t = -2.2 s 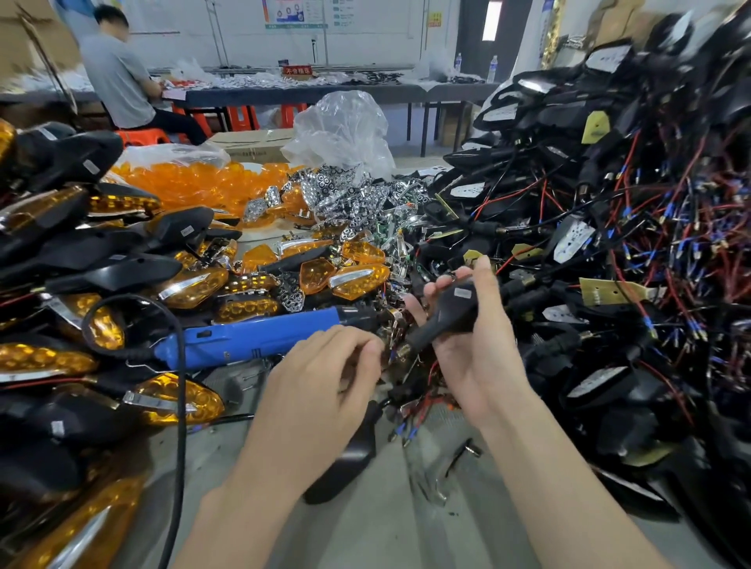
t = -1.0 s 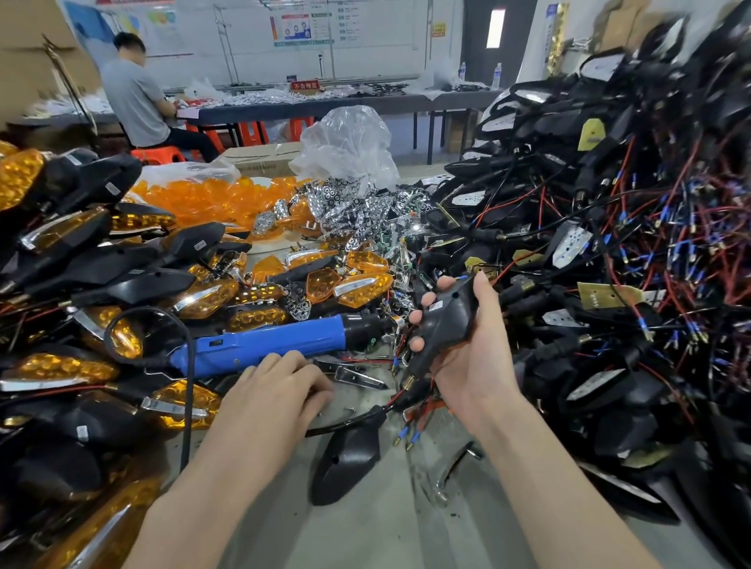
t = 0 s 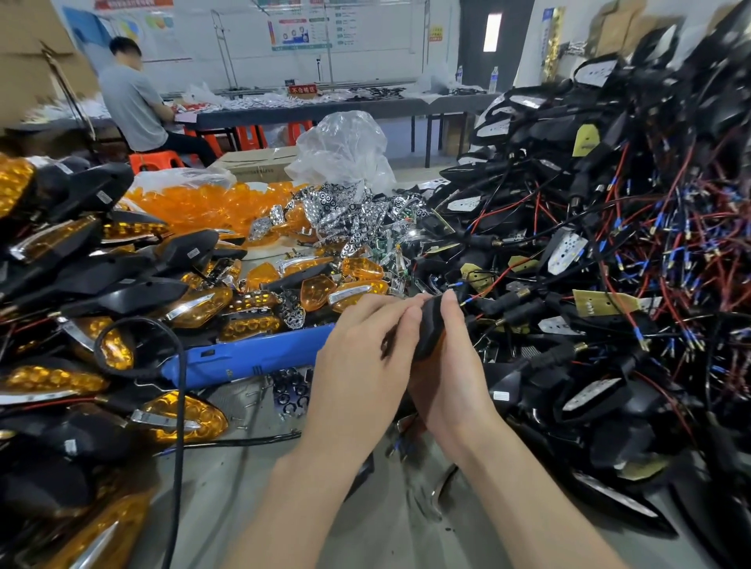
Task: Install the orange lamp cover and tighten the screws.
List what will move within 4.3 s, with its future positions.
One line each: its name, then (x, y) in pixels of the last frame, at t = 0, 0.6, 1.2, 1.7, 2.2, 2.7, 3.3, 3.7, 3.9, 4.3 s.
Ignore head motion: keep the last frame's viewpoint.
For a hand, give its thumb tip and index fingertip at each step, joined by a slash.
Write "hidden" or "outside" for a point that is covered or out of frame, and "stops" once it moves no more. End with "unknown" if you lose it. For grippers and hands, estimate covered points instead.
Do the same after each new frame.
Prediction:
black turn signal with orange cover: (427, 327) (413, 337) (414, 340) (406, 343) (398, 345) (381, 346) (378, 347) (371, 355) stops
blue electric screwdriver: (261, 355) (261, 355) (267, 346) (211, 321) (199, 313) (171, 300) (171, 302) (180, 310) (191, 325) (198, 326)
left hand: (415, 307)/(429, 292) (296, 353)/(302, 351) (274, 322)/(269, 335) (182, 283)/(196, 288) (189, 272)/(196, 274) (170, 259)/(180, 260) (175, 261)/(181, 265) (183, 271)/(190, 280) (189, 281)/(198, 292) (197, 285)/(203, 295)
right hand: (443, 295)/(394, 299) (434, 294)/(402, 307) (437, 295)/(406, 309) (411, 288)/(393, 310) (400, 298)/(380, 317) (382, 300)/(368, 320) (381, 302)/(375, 328) (374, 315)/(365, 334) stops

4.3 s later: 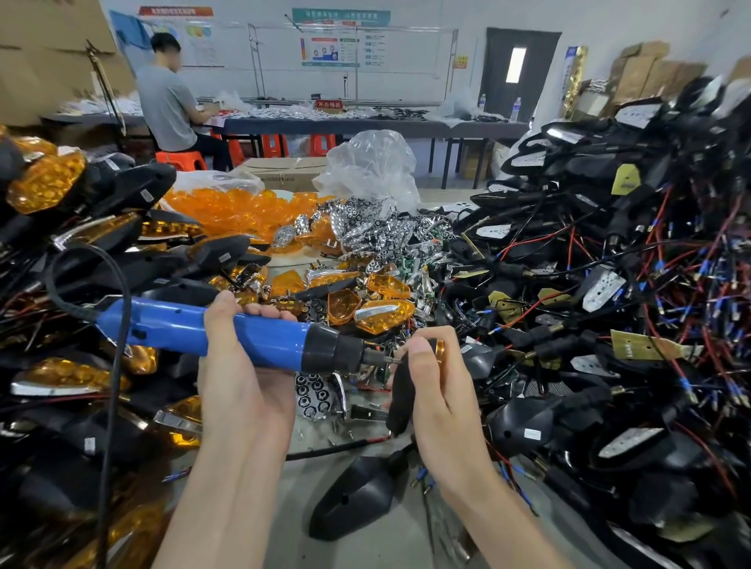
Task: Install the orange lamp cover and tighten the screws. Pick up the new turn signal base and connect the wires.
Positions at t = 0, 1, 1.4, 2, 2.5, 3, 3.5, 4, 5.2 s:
black turn signal with orange cover: (405, 381) (468, 370) (510, 363) (360, 211) outside hidden hidden hidden hidden
blue electric screwdriver: (232, 334) (209, 344) (296, 379) (310, 374) stops
orange lamp cover: (343, 306) (343, 306) (343, 306) (343, 306) (343, 306) (343, 306) (343, 306) (343, 306) (392, 287)
left hand: (235, 293)/(238, 302) (182, 294)/(220, 303) (299, 346)/(304, 354) (278, 297)/(301, 337) outside (70, 153)/(51, 139) (324, 312)/(319, 296) (322, 315)/(332, 299) (338, 270)/(327, 252)
right hand: (416, 339)/(399, 353) (486, 325)/(464, 341) (550, 293)/(492, 327) (442, 162)/(342, 160) (227, 56)/(203, 65) (340, 203)/(322, 206) (436, 300)/(422, 286) (411, 294)/(402, 281) (384, 299)/(390, 265)

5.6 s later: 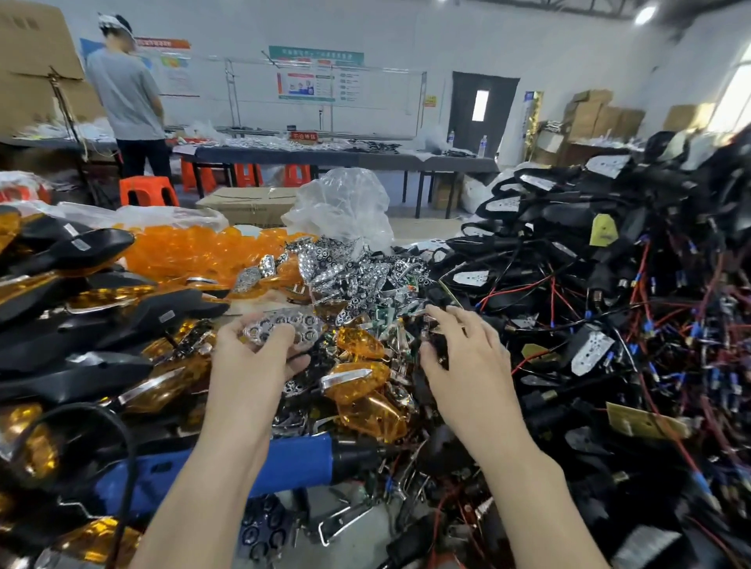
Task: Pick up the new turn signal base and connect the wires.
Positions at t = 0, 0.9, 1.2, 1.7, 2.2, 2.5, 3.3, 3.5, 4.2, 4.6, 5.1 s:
chrome LED reflector: (285, 330) (302, 340) (303, 343) (300, 345) (299, 343) (287, 317) (348, 367) (331, 428) (336, 461) (346, 473) (336, 472)
black turn signal base with white LED board: hidden hidden hidden (474, 282) (440, 295) (367, 203) (509, 316) (476, 400) (465, 416) stops
left hand: (290, 321)/(268, 305) (310, 307)/(321, 315) (305, 312)/(321, 331) (306, 313)/(318, 335) (303, 313)/(323, 332) (310, 313)/(333, 308) (391, 358)/(391, 349) (365, 426)/(377, 393) (360, 466)/(359, 452) (358, 492)/(363, 469) (365, 488)/(362, 469)
right hand: (424, 339)/(428, 301) (420, 323)/(406, 296) (443, 328)/(424, 298) (474, 284)/(472, 274) (440, 314)/(458, 291) (378, 237)/(393, 200) (443, 310)/(456, 305) (433, 373)/(431, 363) (493, 388)/(435, 377) (504, 395)/(423, 391) (502, 391)/(420, 391)

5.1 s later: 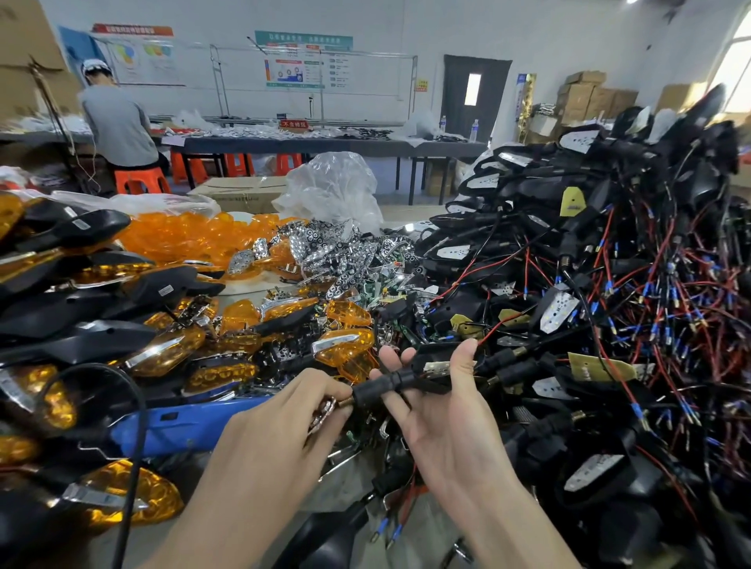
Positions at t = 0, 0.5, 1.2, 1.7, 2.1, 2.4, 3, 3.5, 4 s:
chrome LED reflector: (322, 414) (318, 415) (322, 418) (319, 411) (317, 404) (315, 400) (311, 398) (300, 400) (335, 416)
black turn signal base with white LED board: (438, 367) (441, 367) (433, 367) (420, 368) (399, 377) (377, 383) (377, 390) (392, 385) (380, 387)
left hand: (348, 428)/(344, 410) (359, 426)/(355, 402) (358, 417)/(353, 401) (334, 404)/(336, 387) (349, 388)/(348, 367) (343, 382)/(351, 381) (356, 397)/(345, 379) (326, 376)/(339, 374) (372, 411)/(356, 384)
right hand: (468, 342)/(399, 349) (475, 340)/(402, 350) (447, 343)/(394, 343) (417, 349)/(394, 346) (380, 361)/(376, 353) (342, 401)/(355, 359) (363, 384)/(352, 372) (388, 366)/(369, 357) (386, 374)/(356, 362)

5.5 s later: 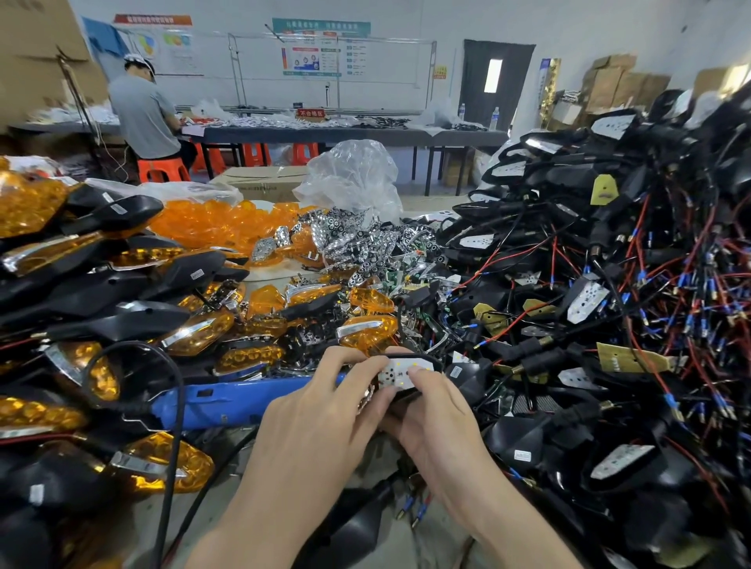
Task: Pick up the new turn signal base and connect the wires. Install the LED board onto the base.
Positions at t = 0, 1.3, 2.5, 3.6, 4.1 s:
chrome LED reflector: (366, 399) (279, 340) (370, 366) (400, 370) (401, 369)
black turn signal base with white LED board: (405, 373) (419, 369) (417, 366) (412, 372) (412, 374)
left hand: (391, 388)/(383, 365) (274, 339)/(300, 314) (382, 402)/(382, 333) (398, 399)/(402, 334) (393, 397)/(410, 335)
right hand: (404, 371)/(377, 352) (421, 363)/(392, 346) (423, 363)/(393, 337) (414, 369)/(385, 346) (427, 351)/(387, 341)

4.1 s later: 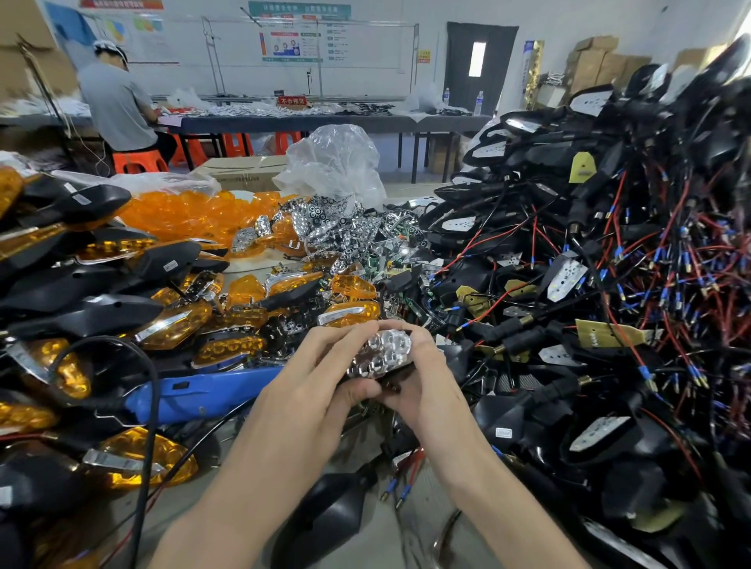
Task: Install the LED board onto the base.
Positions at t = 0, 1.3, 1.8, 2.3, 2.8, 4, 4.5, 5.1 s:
chrome LED reflector: (380, 353) (396, 357) (397, 356) (398, 357) (447, 333) (512, 299) (483, 315) (449, 325)
black turn signal base with white LED board: (391, 358) (396, 362) (397, 361) (398, 362) (439, 341) (500, 307) (476, 321) (442, 331)
left hand: (372, 382)/(387, 319) (354, 362)/(371, 335) (350, 359)/(369, 335) (352, 363)/(371, 336) (360, 368)/(359, 332) (373, 316)/(360, 328) (342, 335)/(345, 317) (342, 376)/(336, 376)
right hand: (405, 334)/(365, 326) (370, 372)/(372, 338) (357, 375)/(374, 339) (361, 375)/(374, 341) (414, 342)/(431, 312) (485, 296)/(497, 264) (450, 312)/(472, 284) (418, 336)/(431, 300)

